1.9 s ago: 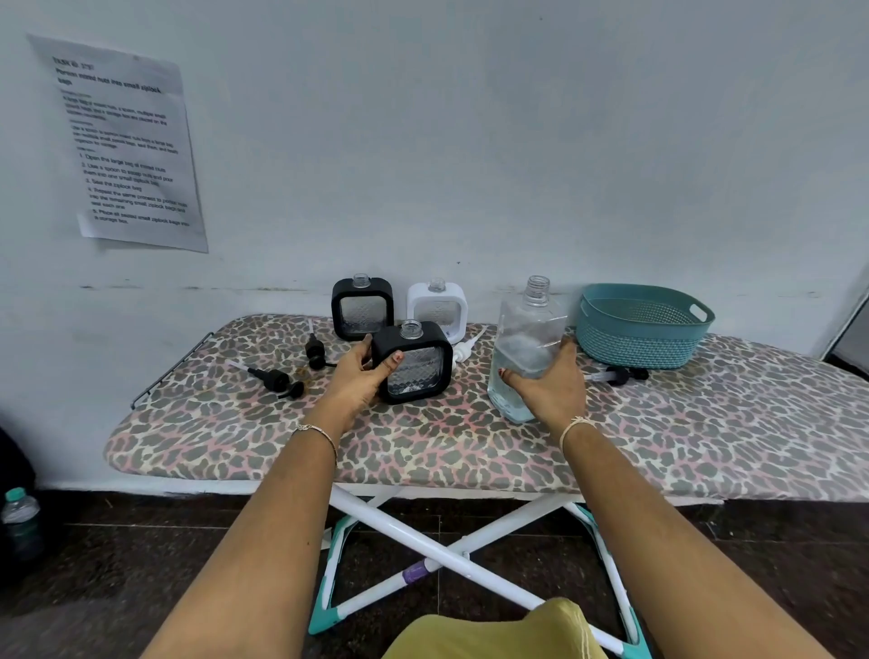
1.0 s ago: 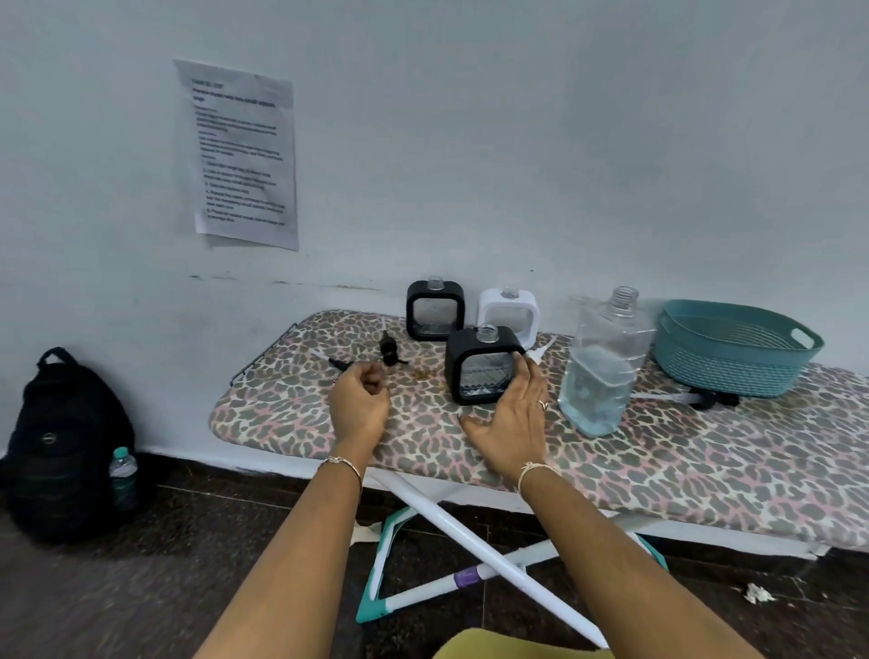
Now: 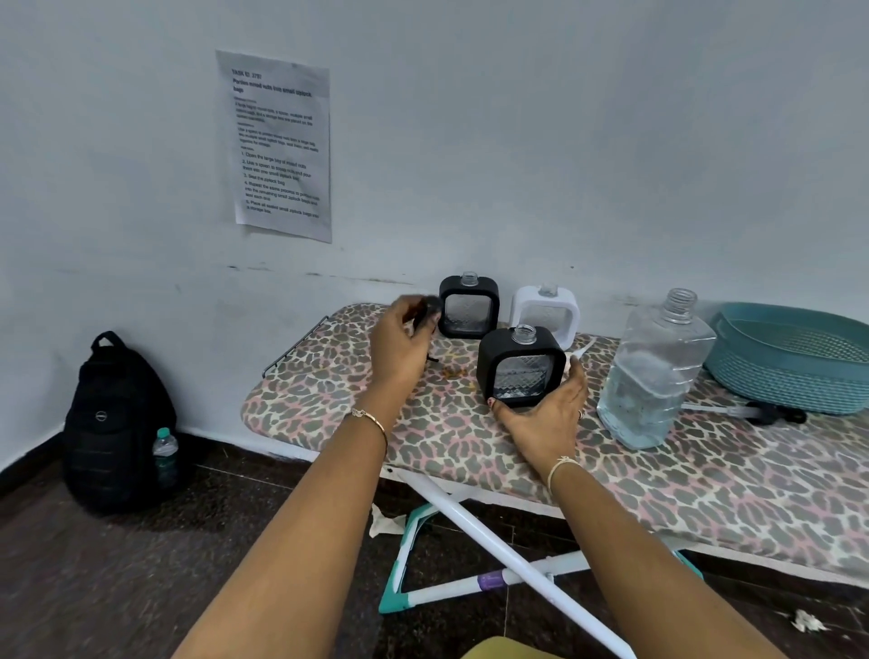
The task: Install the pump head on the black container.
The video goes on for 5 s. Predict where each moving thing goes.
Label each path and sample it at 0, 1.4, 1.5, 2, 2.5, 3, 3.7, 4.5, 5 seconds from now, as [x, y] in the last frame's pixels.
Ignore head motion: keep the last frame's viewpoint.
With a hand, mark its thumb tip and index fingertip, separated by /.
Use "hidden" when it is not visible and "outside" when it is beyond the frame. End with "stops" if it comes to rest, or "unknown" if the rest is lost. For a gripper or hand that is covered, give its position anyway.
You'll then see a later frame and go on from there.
black pump head: [425, 311] [529, 314] stops
left hand: [433, 316]/[425, 299] [535, 303]/[529, 301] [533, 313]/[527, 311] [541, 376]/[496, 337] [514, 380]/[495, 337] stops
right hand: [488, 402]/[574, 360] [518, 375]/[570, 326] [528, 370]/[565, 321] [518, 323]/[524, 307] [502, 332]/[531, 321] [540, 334]/[530, 312] [508, 325]/[518, 314] [507, 323]/[533, 317] [504, 325]/[515, 308]

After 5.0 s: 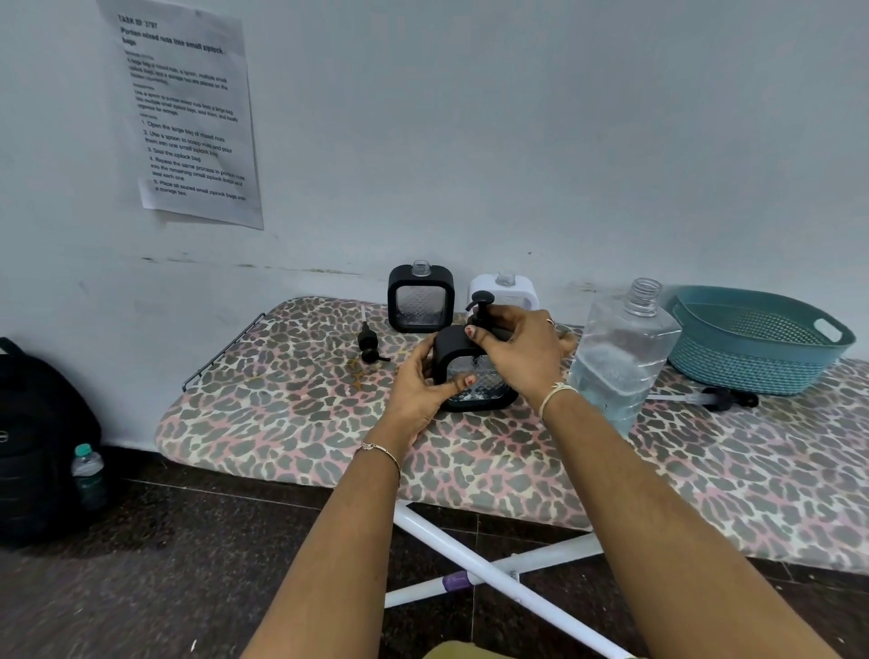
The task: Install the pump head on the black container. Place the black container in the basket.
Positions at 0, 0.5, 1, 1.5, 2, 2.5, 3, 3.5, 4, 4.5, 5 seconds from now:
black square dispenser container: [474, 370] [472, 370] [479, 370] [529, 363] [690, 380] [796, 334] [756, 292] [715, 320] stops
black pump head: [481, 312] [488, 315] [501, 316] [550, 290] [728, 296] [837, 253] [797, 236] [734, 282] [730, 289] stops
left hand: [473, 382]/[445, 337] [476, 383]/[449, 340] [482, 381]/[460, 346] [538, 381]/[491, 316] [706, 398]/[652, 332] [753, 423]/[725, 374] [728, 438]/[726, 404] [721, 428]/[722, 417] [719, 432]/[726, 421] [714, 465]/[717, 442] [530, 434]/[530, 416]
right hand: [459, 322]/[471, 302] [478, 321]/[494, 309] [490, 324]/[503, 316] [552, 321]/[554, 303] [736, 373]/[735, 329] [829, 307]/[846, 281] [768, 266]/[789, 271] [707, 302]/[758, 302] [717, 304]/[758, 306] [764, 349]/[754, 368] [582, 406]/[584, 432]

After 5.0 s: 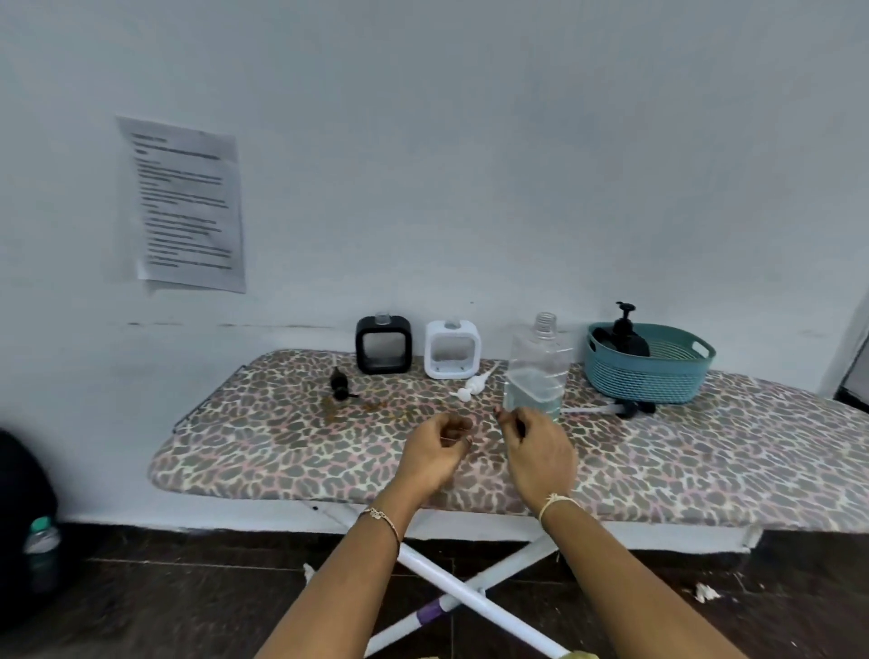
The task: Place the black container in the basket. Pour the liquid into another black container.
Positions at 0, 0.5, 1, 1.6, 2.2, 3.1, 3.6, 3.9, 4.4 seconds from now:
black square dispenser container: [384, 345] [384, 345] [381, 340] [392, 353] [440, 400] [440, 390] stops
left hand: [471, 438]/[471, 424] [387, 374]/[370, 352] [382, 350]/[355, 323] [384, 348]/[363, 328] [435, 397]/[404, 378] [452, 409]/[424, 385] stops
right hand: [507, 410]/[511, 431] [410, 368]/[407, 342] [394, 351]/[405, 317] [412, 358]/[419, 323] [511, 417]/[525, 403] [500, 387]/[532, 341] [527, 396]/[512, 337] [529, 392]/[508, 333] [533, 385]/[501, 333]

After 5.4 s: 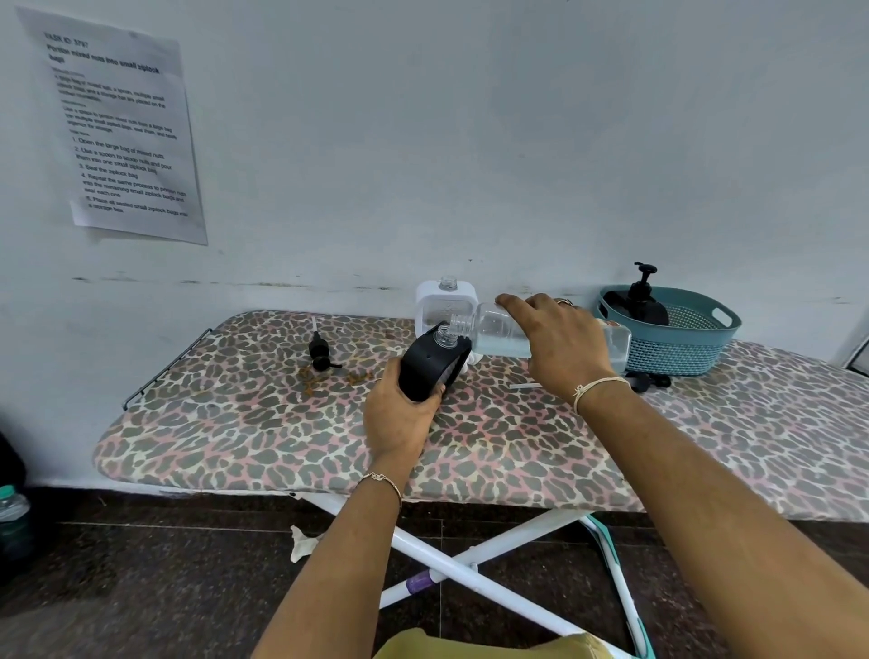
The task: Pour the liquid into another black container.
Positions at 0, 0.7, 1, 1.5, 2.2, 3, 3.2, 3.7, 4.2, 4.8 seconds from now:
large clear plastic bottle: [540, 336] [540, 334] [539, 333] [539, 332] [534, 330] [531, 327] stops
right hand: [539, 347]/[504, 291] [540, 344]/[501, 290] [542, 342]/[501, 289] [542, 342]/[498, 289] [539, 336]/[495, 284] [534, 330]/[492, 284] [533, 329]/[491, 285] [530, 325]/[491, 283] stops

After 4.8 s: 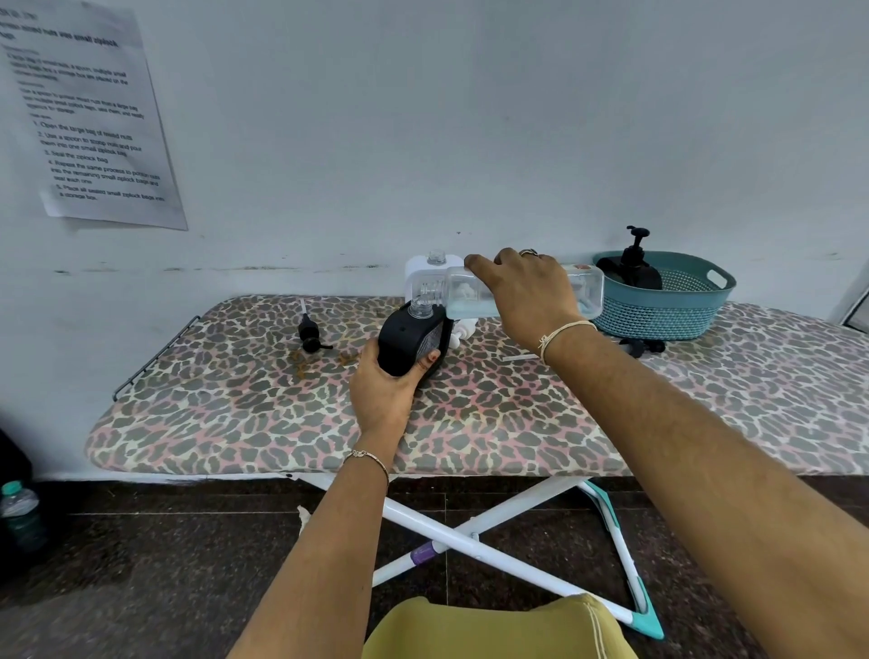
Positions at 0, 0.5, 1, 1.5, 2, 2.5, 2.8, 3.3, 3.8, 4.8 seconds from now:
large clear plastic bottle: [515, 292] [513, 292] [511, 292] [510, 291] [510, 291] [509, 291] [509, 291] [508, 295] [509, 309] [524, 317]
left hand: [435, 351]/[396, 338] [433, 346]/[402, 338] [431, 342]/[401, 334] [425, 340]/[400, 332] [419, 343]/[403, 336] [419, 342]/[400, 332] [417, 344]/[399, 335] [415, 343]/[399, 334] [412, 342]/[395, 333] [409, 340]/[391, 328]
right hand: [517, 293]/[475, 254] [515, 294]/[475, 254] [514, 292]/[474, 252] [513, 296]/[473, 254] [512, 293]/[472, 252] [512, 294]/[472, 252] [512, 296]/[472, 254] [514, 301]/[475, 255] [513, 319]/[484, 266] [489, 327]/[539, 279]

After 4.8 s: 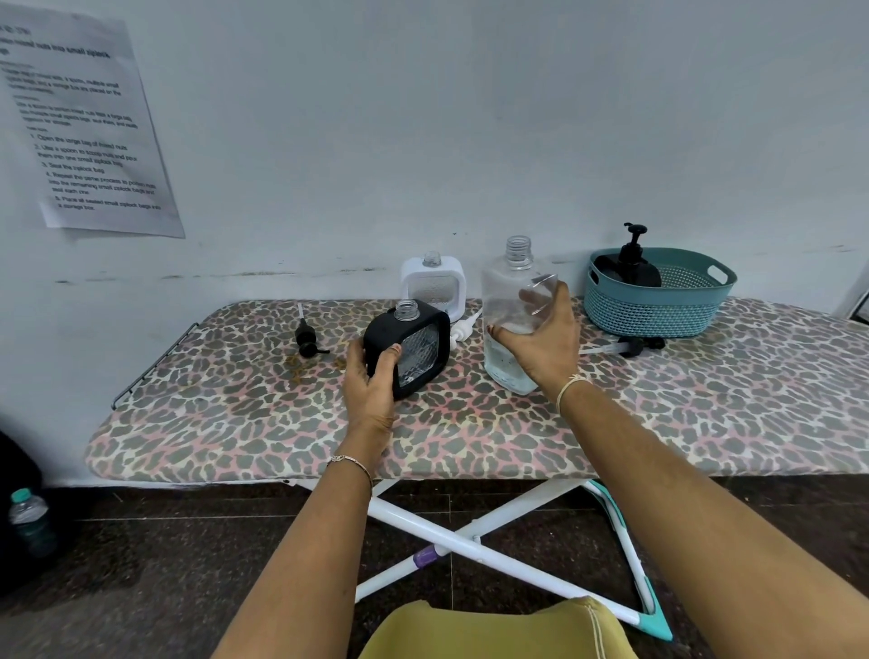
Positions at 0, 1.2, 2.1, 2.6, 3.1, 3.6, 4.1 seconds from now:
large clear plastic bottle: [519, 318] [507, 305] [504, 294] stops
right hand: [484, 329]/[533, 280] [517, 324]/[478, 261] [514, 314]/[468, 257] [513, 307]/[466, 254] stops

